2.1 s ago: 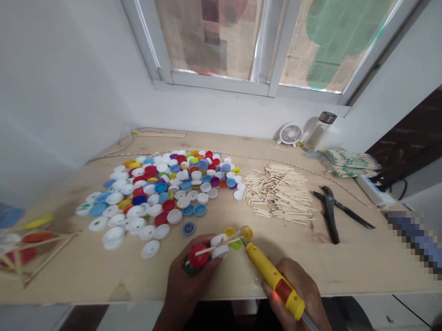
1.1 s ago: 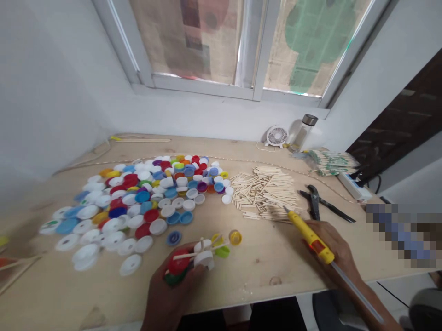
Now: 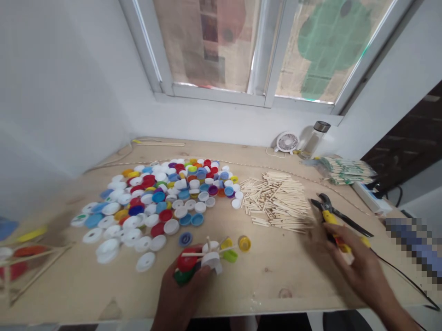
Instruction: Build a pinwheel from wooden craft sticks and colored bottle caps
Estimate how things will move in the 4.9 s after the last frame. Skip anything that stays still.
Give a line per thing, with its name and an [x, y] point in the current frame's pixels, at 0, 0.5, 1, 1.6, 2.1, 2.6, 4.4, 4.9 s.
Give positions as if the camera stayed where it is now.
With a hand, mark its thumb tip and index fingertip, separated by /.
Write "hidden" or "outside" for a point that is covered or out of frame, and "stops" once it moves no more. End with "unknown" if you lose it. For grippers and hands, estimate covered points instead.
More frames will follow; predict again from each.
pinwheel of sticks and bottle caps: [209, 257] [210, 255] [214, 257] [215, 258] [216, 259] [216, 260] [166, 287] [207, 261]
translucent amber bottle cap: [244, 244] [244, 241] [239, 244] [236, 250] [236, 251] [237, 252] [196, 278] [231, 257]
yellow bottle cap: [227, 244] [227, 244] [227, 244] [227, 244] [227, 244] [227, 244] [226, 243] [245, 251]
left hand: [209, 258]/[202, 250] [210, 262]/[206, 250] [213, 264]/[210, 251] [215, 264]/[212, 252] [215, 266]/[211, 253] [216, 266]/[212, 256] [169, 288]/[161, 282] [208, 261]/[206, 255]
right hand: [330, 241]/[324, 224] [249, 247]/[244, 241] [242, 251]/[234, 243] [238, 255]/[230, 249] [238, 259]/[232, 253] [239, 258]/[234, 253] [228, 253]/[224, 240] [248, 257]/[241, 249]

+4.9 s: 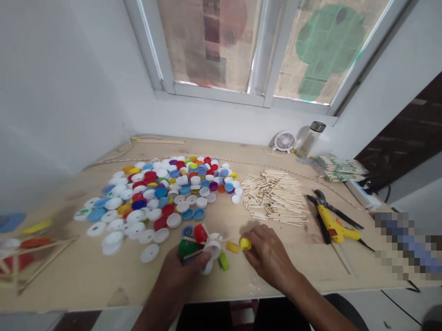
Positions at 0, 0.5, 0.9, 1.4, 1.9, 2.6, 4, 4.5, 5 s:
yellow hot glue gun: [333, 226] [333, 226] [330, 225] [315, 257] [270, 280] [265, 275] [265, 274] [318, 248] [335, 226]
pinwheel of sticks and bottle caps: [211, 251] [217, 246] [219, 244] [221, 248] [219, 249] [219, 248] [217, 246] stops
left hand: [212, 251]/[209, 246] [218, 246]/[211, 246] [221, 247]/[216, 244] [221, 249]/[215, 253] [221, 255]/[215, 246] [224, 252]/[215, 244] [220, 253]/[214, 243] [215, 248]/[208, 247] [216, 247]/[208, 254]
right hand: [248, 249]/[241, 242] [335, 237]/[327, 227] [341, 234]/[330, 219] [309, 258]/[303, 247] [264, 287]/[268, 285] [262, 277]/[267, 284] [266, 273]/[267, 282] [312, 250]/[310, 243] [342, 231]/[333, 223]

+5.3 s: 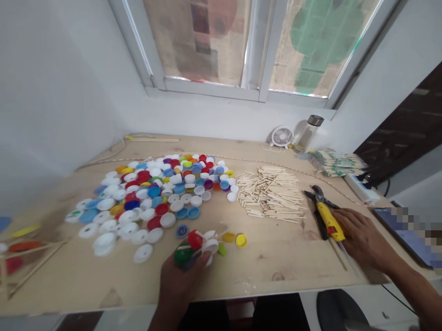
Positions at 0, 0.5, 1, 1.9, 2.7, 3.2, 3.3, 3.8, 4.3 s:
pinwheel of sticks and bottle caps: [209, 246] [209, 245] [210, 247] [214, 246] [221, 250] [225, 254] [224, 250] [195, 265] [134, 282]
translucent amber bottle cap: [229, 237] [229, 237] [229, 239] hidden hidden [238, 268] [235, 266] [208, 281] [158, 291]
yellow bottle cap: [241, 240] [241, 240] [249, 232] [231, 235] [238, 243] [248, 253] [239, 255] [205, 262] [169, 270]
left hand: [208, 248]/[202, 252] [208, 248]/[203, 249] [208, 250]/[206, 246] [214, 252]/[211, 246] [219, 259]/[217, 250] [222, 258]/[215, 227] [215, 252]/[212, 226] [198, 264]/[196, 255] [131, 282]/[136, 262]
right hand: [343, 232]/[332, 217] [260, 251]/[254, 235] [250, 237]/[246, 229] [232, 242]/[224, 233] [237, 250]/[230, 229] [227, 257]/[228, 249] [225, 252]/[228, 246] [198, 269]/[201, 258] [196, 226]/[191, 220]

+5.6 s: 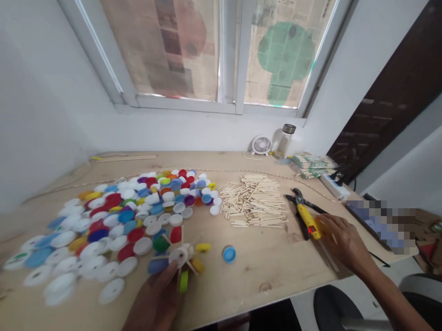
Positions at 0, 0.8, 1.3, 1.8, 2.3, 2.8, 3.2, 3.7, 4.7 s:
yellow hot glue gun: [309, 222] [290, 250] [243, 288] [242, 287] [243, 285] [245, 283] [298, 246] [311, 220] [310, 224]
pinwheel of sticks and bottle caps: [180, 256] [191, 267] [192, 269] [193, 269] [193, 268] [191, 268] [189, 269] [190, 268] hidden
translucent amber bottle cap: [198, 266] [207, 269] [207, 268] [208, 268] [208, 267] [206, 269] [206, 268] [206, 267] hidden
yellow bottle cap: [203, 247] [214, 253] [211, 256] [212, 256] [212, 255] [212, 255] [212, 255] [212, 254] hidden
left hand: [181, 260]/[179, 249] [197, 268]/[190, 267] [197, 272]/[187, 262] [197, 273]/[185, 265] [193, 273]/[187, 272] [194, 274]/[186, 281] [189, 272]/[185, 277] [195, 268]/[189, 279] unknown
right hand: [325, 230]/[316, 219] [284, 258]/[281, 246] [237, 295]/[240, 289] [236, 289]/[246, 294] [238, 284]/[249, 291] [239, 285]/[248, 290] [295, 246]/[288, 236] [316, 221]/[306, 214] [233, 257]/[228, 250]

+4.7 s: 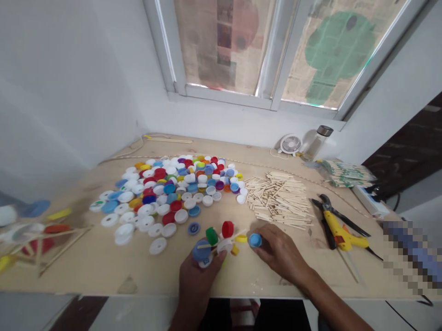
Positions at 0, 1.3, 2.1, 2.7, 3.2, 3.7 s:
pinwheel of sticks and bottle caps: hidden [231, 246] [225, 243] [230, 246] [238, 249] [240, 248]
translucent amber bottle cap: hidden [240, 253] [237, 254] [242, 259] [247, 263] [248, 263]
yellow bottle cap: hidden hidden [244, 242] [249, 245] [255, 253] [256, 254]
light blue bottle cap: [255, 240] [249, 234] [239, 231] [243, 230] [254, 240] [256, 237]
right hand: [258, 245]/[254, 238] [249, 243]/[241, 237] [260, 237]/[254, 229] [258, 240]/[250, 233] [251, 241]/[244, 231] [250, 241]/[244, 235]

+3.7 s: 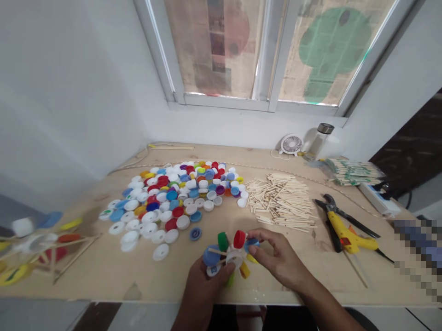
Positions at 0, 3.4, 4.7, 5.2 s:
pinwheel of sticks and bottle caps: [235, 255] [247, 165] stops
translucent amber bottle cap: [244, 269] [241, 161] hidden hidden
yellow bottle cap: [252, 259] [246, 159] hidden hidden
light blue bottle cap: [251, 243] [253, 162] hidden hidden
left hand: [238, 259]/[234, 253] [123, 269]/[129, 256] unknown
right hand: [248, 246]/[242, 239] [276, 262]/[271, 250] [299, 226]/[294, 222] [297, 225]/[296, 230]

